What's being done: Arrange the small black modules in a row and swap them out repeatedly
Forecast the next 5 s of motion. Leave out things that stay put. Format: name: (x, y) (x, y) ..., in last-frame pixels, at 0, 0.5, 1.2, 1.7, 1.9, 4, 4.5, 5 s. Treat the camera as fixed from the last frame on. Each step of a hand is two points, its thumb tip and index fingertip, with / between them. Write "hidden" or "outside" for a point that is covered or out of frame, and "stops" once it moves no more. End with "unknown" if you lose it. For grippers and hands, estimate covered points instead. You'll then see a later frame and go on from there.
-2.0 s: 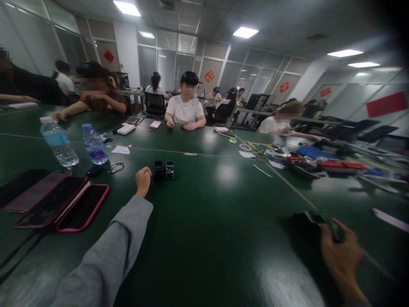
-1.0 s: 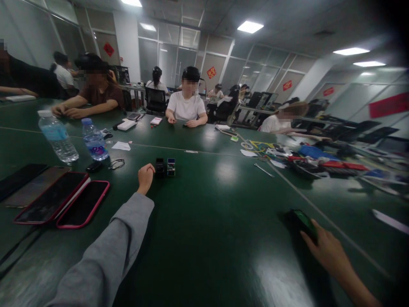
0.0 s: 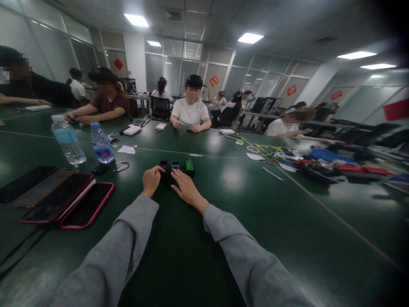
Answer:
black module casing: (164, 169) (165, 169) (167, 171) (168, 171) (168, 172) (173, 179) (175, 184) (172, 184)
circuit board with small screen: (175, 167) (177, 177) (177, 177) (178, 177) (178, 177) hidden (316, 219) (322, 227)
left hand: (157, 171)/(164, 171) (160, 172)/(165, 174) (164, 175)/(168, 177) (164, 174)/(168, 177) (164, 175)/(168, 177) (169, 171)/(168, 167) (169, 171)/(170, 172) (170, 171)/(171, 177)

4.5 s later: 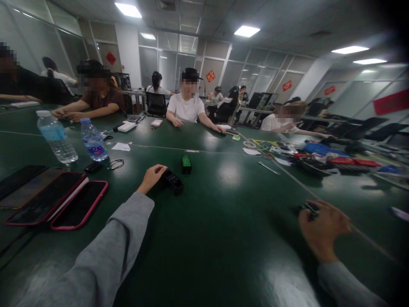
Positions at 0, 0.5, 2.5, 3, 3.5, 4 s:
black module casing: (172, 181) (168, 181) hidden hidden (309, 213) (176, 186)
circuit board with small screen: (311, 211) (317, 219) (317, 219) (317, 219) hidden hidden
right hand: (297, 206)/(298, 200) (174, 200)/(173, 182) unknown

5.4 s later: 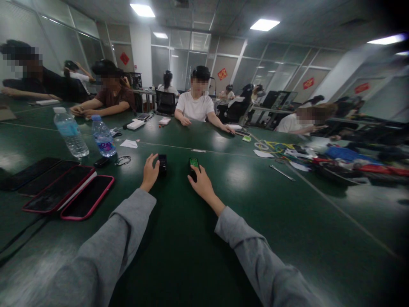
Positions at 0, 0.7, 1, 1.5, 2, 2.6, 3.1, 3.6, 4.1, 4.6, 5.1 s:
black module casing: (194, 169) (186, 170) (188, 170) (184, 169) (183, 169) (182, 173) (181, 173) (185, 170) stops
circuit board with small screen: (194, 163) hidden hidden hidden hidden hidden hidden hidden (189, 180) stops
left hand: (157, 160)/(157, 154) (180, 174)/(186, 165) (182, 178)/(188, 166) (177, 171)/(179, 163) (179, 169)/(179, 163) (179, 167)/(175, 162) (180, 169)/(175, 162) (186, 172)/(180, 160) stops
right hand: (189, 176)/(192, 166) (187, 181)/(184, 170) (187, 178)/(192, 165) (189, 179)/(184, 168) (183, 181)/(183, 169) (181, 182)/(181, 174) (182, 184)/(181, 174) (188, 173)/(191, 164) (190, 172)/(192, 164) (189, 173)/(191, 165) (189, 173)/(192, 169)

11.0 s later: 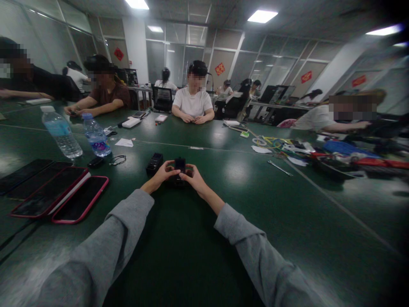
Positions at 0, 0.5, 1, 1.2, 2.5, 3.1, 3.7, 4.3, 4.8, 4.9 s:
black module casing: (180, 168) (181, 168) (174, 174) (172, 173) (203, 155) (211, 158) (205, 163) stops
circuit board with small screen: hidden hidden hidden hidden (168, 171) (169, 172) (170, 171) (172, 172) (177, 171) (180, 169)
left hand: (179, 171)/(176, 162) (179, 169)/(176, 162) (163, 158)/(181, 163) (165, 159)/(181, 163) (162, 160)/(174, 162) (162, 160)/(174, 162) (162, 159)/(174, 162) (167, 159)/(179, 161) stops
right hand: (180, 175)/(185, 166) (181, 174)/(185, 166) (176, 174)/(178, 169) (172, 175)/(174, 168) (201, 163)/(210, 151) (208, 164)/(217, 154) (202, 166)/(209, 156) (169, 183)/(173, 164) (175, 178)/(177, 163) (178, 176)/(181, 162)

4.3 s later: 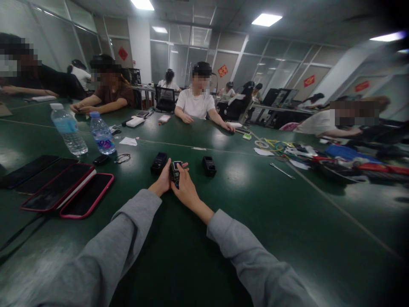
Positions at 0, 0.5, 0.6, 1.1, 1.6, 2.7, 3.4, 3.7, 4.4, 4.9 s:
black module casing: (159, 162) (159, 162) (159, 162) (159, 162) (159, 162) (165, 163) (172, 169) (172, 170) (174, 171) (176, 173)
circuit board with small screen: (176, 171) (181, 171) (184, 169) (191, 167) (188, 164) (194, 164) stops
left hand: (172, 158)/(184, 161) (173, 160)/(184, 163) (174, 160)/(183, 162) (190, 173)/(191, 166) (190, 173)/(191, 166) (165, 164)/(164, 162) (167, 163)/(166, 162) (170, 164)/(165, 162) (172, 164)/(165, 159) (176, 168)/(170, 158)
right hand: (173, 181)/(177, 164) (179, 177)/(182, 163) (182, 175)/(186, 162) (190, 174)/(194, 162) (188, 177)/(189, 163) (179, 178)/(178, 167) (176, 184)/(176, 175) (177, 184)/(175, 178) (177, 185)/(177, 177) (179, 175)/(182, 167)

